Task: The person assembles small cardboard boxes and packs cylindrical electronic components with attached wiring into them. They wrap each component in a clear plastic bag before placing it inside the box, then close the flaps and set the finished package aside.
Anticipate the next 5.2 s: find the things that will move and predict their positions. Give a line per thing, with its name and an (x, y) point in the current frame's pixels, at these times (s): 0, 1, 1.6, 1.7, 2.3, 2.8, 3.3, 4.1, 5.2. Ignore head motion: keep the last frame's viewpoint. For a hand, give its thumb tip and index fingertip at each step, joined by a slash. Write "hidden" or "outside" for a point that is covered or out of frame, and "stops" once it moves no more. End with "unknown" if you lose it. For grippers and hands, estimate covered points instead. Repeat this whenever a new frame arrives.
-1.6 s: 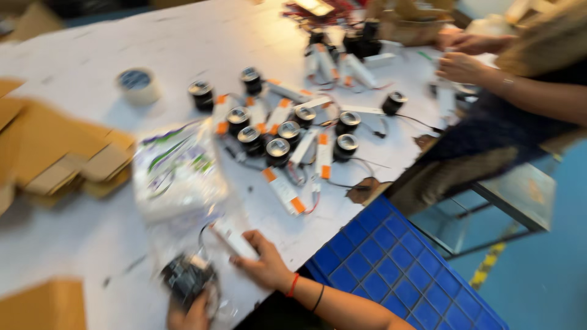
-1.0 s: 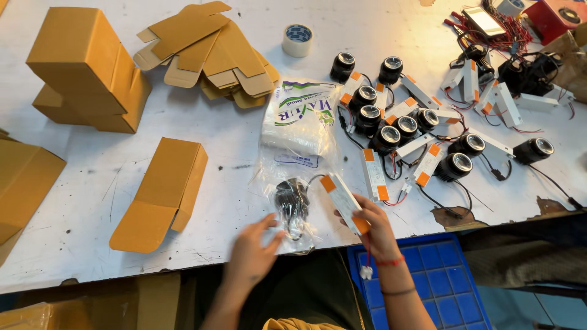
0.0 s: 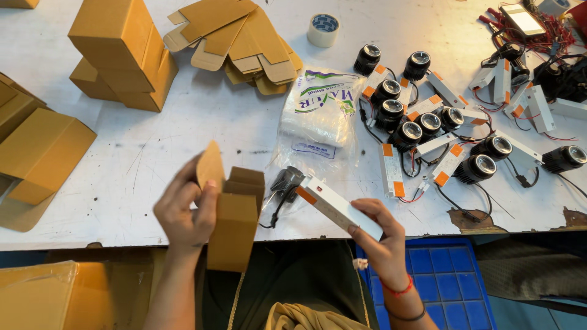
small brown cardboard box: (231, 220) (234, 188) (226, 172) (224, 170) (235, 179) (250, 181) (250, 180) (252, 176) (241, 173)
black cylindrical lamp in clear bag: (289, 182) (289, 182) (289, 182) (289, 182) (289, 182) (289, 182) (262, 239) (260, 224) (267, 188)
white and orange wired driver: (338, 209) (254, 195) (233, 166) (233, 160) (226, 174) (236, 178) (239, 194) (237, 182) hidden
left hand: (208, 180)/(202, 194) (216, 196)/(218, 191) (218, 186)/(223, 184) (219, 183)/(223, 184) (259, 200)/(206, 151) (259, 205)/(231, 160) (252, 208)/(241, 182) (256, 200)/(231, 178) (256, 192)/(240, 161)
right hand: (354, 231)/(355, 208) (262, 208)/(283, 181) (230, 177)/(236, 155) (234, 168)/(241, 147) (239, 197)/(221, 162) (274, 214)/(283, 194) (264, 212)/(248, 195) (252, 243)/(270, 206) (287, 175)/(254, 163)

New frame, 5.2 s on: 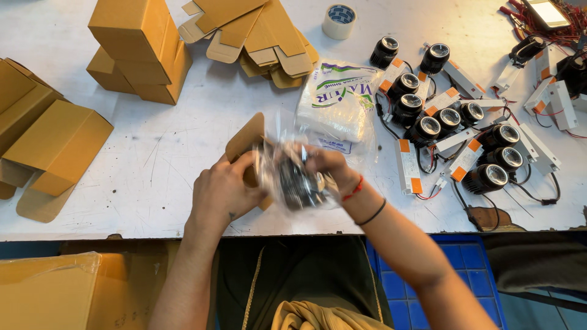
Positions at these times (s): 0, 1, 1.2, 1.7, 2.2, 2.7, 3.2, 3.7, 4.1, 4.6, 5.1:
small brown cardboard box: (252, 165) (262, 176) (263, 176) (266, 184) (257, 179) (257, 180) (254, 177) (252, 172) (258, 174) stops
black cylindrical lamp in clear bag: (298, 183) (328, 191) (327, 195) (272, 161) (258, 169) (256, 171) (250, 163) (250, 163) (260, 169) (267, 158) (267, 172)
left hand: (272, 185)/(255, 154) (261, 177)/(257, 154) (260, 177)/(259, 154) (267, 188)/(259, 160) (249, 192)/(236, 157) (246, 189)/(235, 155) (249, 181)/(238, 149) (242, 180)/(222, 124) (278, 199)/(231, 149) (279, 200)/(238, 154) (282, 201)/(238, 155)
right hand: (307, 169)/(272, 156) (308, 200)/(317, 176) (307, 197)/(315, 174) (265, 145)/(274, 120) (252, 173)/(266, 143) (259, 185)/(254, 157) (253, 187)/(252, 141) (264, 184)/(262, 147) (271, 185)/(272, 145) (270, 155)/(270, 125) (276, 141)/(283, 127)

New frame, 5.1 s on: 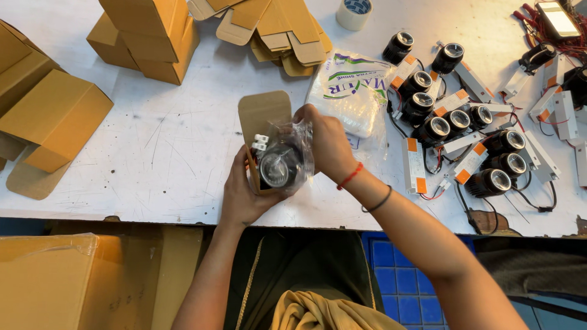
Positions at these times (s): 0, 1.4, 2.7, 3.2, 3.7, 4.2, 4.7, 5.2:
small brown cardboard box: (271, 163) (263, 161) (267, 170) (269, 170) (270, 167) (270, 171) (263, 172) (267, 176)
black cylindrical lamp in clear bag: (281, 165) (269, 166) (279, 173) (280, 166) (285, 163) (284, 168) (286, 173) (289, 178)
left hand: (292, 195)/(248, 145) (290, 192)/(250, 146) (283, 201)/(259, 162) (283, 201)/(259, 162) (283, 201)/(261, 162) (283, 203)/(260, 165) (284, 207)/(262, 176) (284, 209)/(268, 177)
right hand: (290, 133)/(297, 119) (276, 176)/(269, 145) (264, 162)/(266, 150) (292, 181)/(279, 161) (298, 199)/(286, 167) (291, 186)/(283, 166) (266, 186)/(256, 173) (275, 201)/(267, 188)

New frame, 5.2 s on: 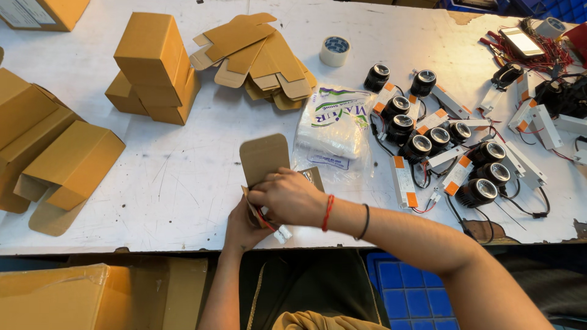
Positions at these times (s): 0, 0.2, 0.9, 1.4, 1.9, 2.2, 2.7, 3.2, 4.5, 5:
white and orange wired driver: hidden hidden hidden (269, 199) (266, 202) (265, 203) (264, 194) (256, 197) (263, 197) (261, 201)
right hand: (271, 215)/(262, 203) (273, 200)/(260, 185) (273, 200)/(260, 185) (272, 208)/(259, 182) (293, 216)/(283, 193) (304, 228)/(284, 193) (359, 168)/(351, 177) (315, 218)/(325, 223) (314, 218)/(321, 222) (330, 206)/(322, 207)

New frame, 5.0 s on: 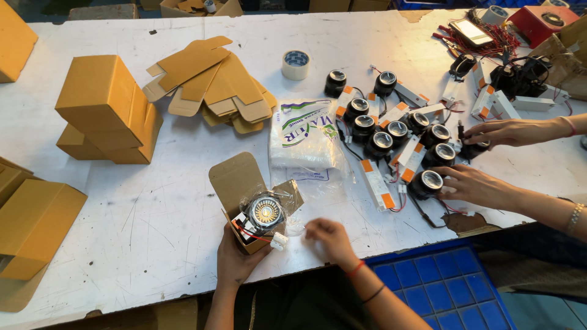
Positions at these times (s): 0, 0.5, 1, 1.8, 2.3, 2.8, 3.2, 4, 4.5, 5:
small brown cardboard box: (251, 218) (256, 216) (258, 215) (258, 209) (267, 215) (264, 207) (263, 206) (276, 220) (277, 223) (259, 209)
black cylindrical lamp in clear bag: (265, 213) (268, 211) (270, 210) (273, 211) (282, 217) (326, 205) (326, 225) hidden hidden hidden
white and orange wired driver: (243, 226) (247, 224) (249, 222) (255, 216) (261, 225) (265, 216) (273, 212) (283, 217) (276, 217) (255, 217)
left hand: (272, 245)/(246, 220) (213, 235)/(203, 219) (258, 250)/(235, 227) (284, 234)/(242, 204) (285, 239)/(254, 210) (281, 235)/(247, 211) (280, 236)/(247, 212) (285, 239)/(249, 221) (286, 237)/(250, 221) (285, 233)/(240, 207)
right hand: (313, 222)/(306, 224) (374, 186)/(343, 188) (350, 199)/(343, 186) (264, 212)/(255, 205) (264, 204)/(273, 201) (373, 163)/(365, 181) (372, 191)/(363, 207) (296, 226)/(299, 201) (281, 224)/(280, 205) (269, 214)/(271, 211)

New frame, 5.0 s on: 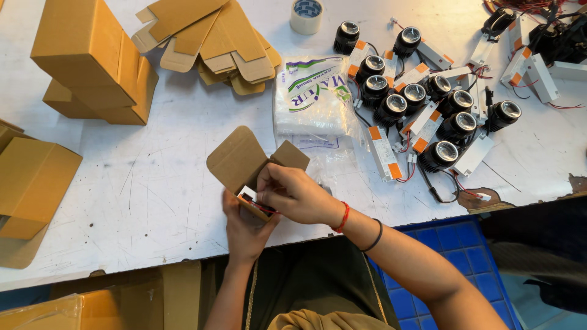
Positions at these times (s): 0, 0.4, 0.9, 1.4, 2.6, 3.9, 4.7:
black cylindrical lamp in clear bag: hidden (314, 198) (314, 198) (322, 219) (254, 187) (269, 192) (265, 202)
left hand: (282, 214)/(233, 185) (263, 222)/(245, 185) (267, 219)/(245, 189) (267, 222)/(246, 189) (268, 224)/(250, 179) (273, 214)/(247, 179) (288, 212)/(248, 180)
right hand: (264, 196)/(266, 192) (259, 196)/(267, 191) (330, 192)/(337, 158) (317, 238)/(309, 205) (286, 196)/(272, 161) (279, 202)/(272, 164) (274, 201)/(270, 192)

